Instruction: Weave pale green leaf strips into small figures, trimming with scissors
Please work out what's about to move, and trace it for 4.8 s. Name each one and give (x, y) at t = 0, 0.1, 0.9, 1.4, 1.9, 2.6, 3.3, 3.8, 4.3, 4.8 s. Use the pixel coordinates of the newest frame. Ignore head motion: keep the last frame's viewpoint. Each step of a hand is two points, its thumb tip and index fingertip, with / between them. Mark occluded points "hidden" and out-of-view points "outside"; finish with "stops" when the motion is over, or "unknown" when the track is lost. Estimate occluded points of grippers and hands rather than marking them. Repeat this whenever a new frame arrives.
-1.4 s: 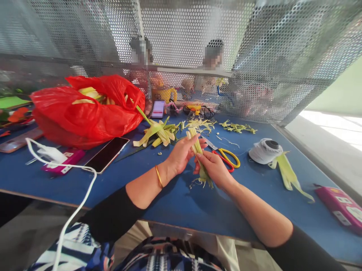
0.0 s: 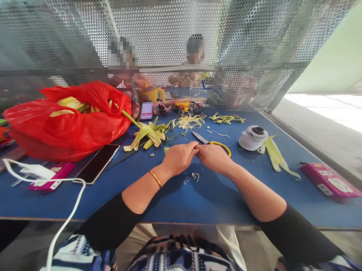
bunch of pale green leaf strips: (196, 148) (194, 148) (193, 144) (191, 148) (192, 144) (176, 164) (176, 163) (185, 151) (186, 153) (183, 162)
length of thin white thread: hidden hidden hidden hidden hidden hidden (226, 129) (220, 130) (207, 153) (199, 155)
left hand: (198, 151)/(200, 147) (197, 151)/(197, 153) (191, 142)/(190, 154) (194, 148)/(194, 154) (189, 147)/(191, 154) (190, 150)/(191, 154) (189, 148)/(190, 152) (196, 132)/(198, 137) (200, 133)/(200, 138) (195, 143)/(196, 146)
right hand: (196, 151)/(196, 156) (195, 152)/(196, 157) (194, 141)/(196, 141) (191, 143)/(195, 146) (202, 140)/(199, 140) (231, 135)/(228, 134) (229, 122)/(232, 123) (223, 120)/(225, 120) (220, 128)/(220, 126) (210, 133)/(207, 130)

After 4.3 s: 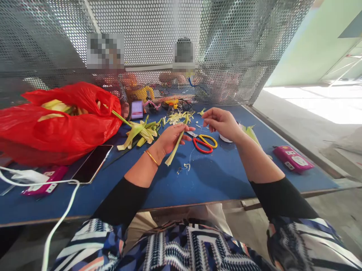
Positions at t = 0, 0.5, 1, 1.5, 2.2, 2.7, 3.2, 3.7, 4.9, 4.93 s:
bunch of pale green leaf strips: (176, 146) (175, 155) (166, 155) (166, 155) (163, 154) (161, 152) (165, 151) (167, 152) (189, 147) (187, 145)
red and yellow handled scissors: (200, 140) (200, 140) (199, 141) (219, 161) (204, 151) (210, 151) (205, 150) stops
length of thin white thread: (195, 144) (188, 147) (180, 146) (180, 141) (177, 150) (177, 138) (179, 137) (185, 130) (188, 137) (188, 137)
left hand: (188, 127)/(187, 131) (184, 136)/(185, 139) (173, 136)/(174, 138) (173, 136)/(174, 138) (171, 133)/(173, 136) (171, 131)/(172, 134) (175, 133)/(177, 136) (180, 136)/(181, 139) (185, 149)/(188, 154) (186, 147)/(188, 153)
right hand: (204, 121)/(204, 120) (197, 126)/(194, 125) (209, 150)/(207, 143) (218, 166)/(215, 166) (198, 153)/(202, 153) (208, 150)/(207, 149) (178, 135)/(182, 138) (193, 118)/(197, 122) (190, 123)/(195, 126) (191, 122)/(196, 125)

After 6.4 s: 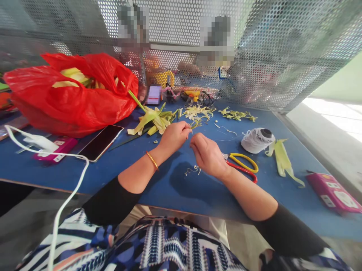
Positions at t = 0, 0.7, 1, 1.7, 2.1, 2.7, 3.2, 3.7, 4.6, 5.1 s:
bunch of pale green leaf strips: (192, 128) (195, 123) (157, 144) (190, 123) (157, 144) (196, 127) (205, 149) (180, 154) (185, 154) (183, 157)
length of thin white thread: (192, 134) (196, 136) (193, 138) (192, 133) (195, 144) (195, 136) (201, 141) (197, 136) (195, 136) (198, 139)
left hand: (189, 130)/(190, 134) (195, 127)/(195, 131) (189, 137)/(190, 141) (186, 126)/(188, 129) (189, 145)/(191, 150) (193, 134)/(193, 135) (199, 152)/(198, 153) (203, 135)/(197, 139) (193, 133)/(195, 133) (196, 137)/(191, 134)
right hand: (193, 145)/(191, 151) (206, 127)/(210, 133) (195, 140)/(197, 146) (195, 140)/(199, 146) (196, 143)/(199, 148) (198, 136)/(198, 142) (202, 137)/(204, 142) (198, 133)/(199, 140) (193, 138)/(192, 142) (200, 136)/(201, 138)

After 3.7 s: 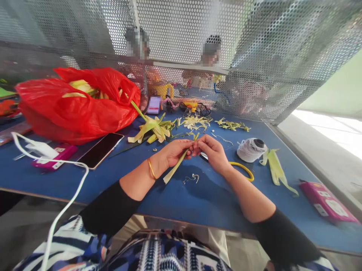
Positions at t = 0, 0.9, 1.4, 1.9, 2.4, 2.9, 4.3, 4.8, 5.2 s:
bunch of pale green leaf strips: (179, 163) (184, 163) (181, 165) (183, 171) (182, 166) (181, 172) (184, 180) stops
left hand: (200, 144)/(195, 148) (191, 143)/(193, 143) (194, 146)/(190, 143) (197, 150)/(197, 150) (194, 148)/(193, 149) (192, 150)/(193, 152) (192, 158)/(195, 161) (198, 155)/(197, 158) (194, 154)/(194, 158)
right hand: (196, 143)/(197, 149) (191, 147)/(190, 151) (197, 145)/(199, 147) (197, 144)/(198, 147) (196, 148)/(196, 151) (195, 150)/(195, 154) (194, 147)/(194, 152) (198, 151)/(196, 151) (193, 155)/(193, 154)

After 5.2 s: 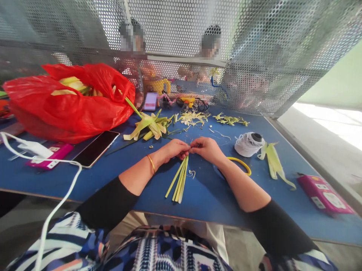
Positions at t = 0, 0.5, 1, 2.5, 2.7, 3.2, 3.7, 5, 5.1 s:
bunch of pale green leaf strips: (180, 176) (181, 176) (180, 176) (180, 175) (181, 174) (182, 172) (187, 169) (189, 167) (189, 166)
left hand: (190, 149)/(190, 154) (194, 145)/(189, 154) (193, 145)/(193, 152) (186, 146)/(191, 146) (187, 146)/(191, 145) (188, 145)/(190, 143) (180, 143)/(183, 143) (182, 143)/(185, 138) (182, 141)/(185, 137)

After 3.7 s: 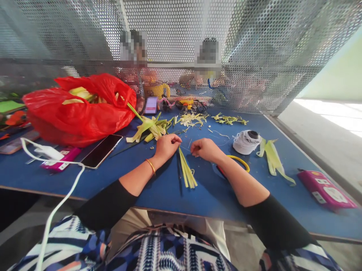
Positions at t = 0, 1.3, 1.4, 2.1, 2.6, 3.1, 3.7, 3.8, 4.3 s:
left hand: (179, 143)/(182, 143) (182, 143)/(184, 138) (181, 142)/(184, 137) (173, 143)/(177, 140) (178, 137)/(177, 140) (181, 142)/(179, 145) (188, 143)/(182, 144) (187, 142)/(183, 144) (190, 152)/(189, 150)
right hand: (195, 154)/(191, 153) (187, 145)/(186, 148) (188, 145)/(186, 148) (192, 143)/(193, 147) (188, 142)/(189, 145) (185, 148)/(187, 151) (187, 147)/(189, 150) (186, 146)/(188, 150) (184, 145)/(187, 149)

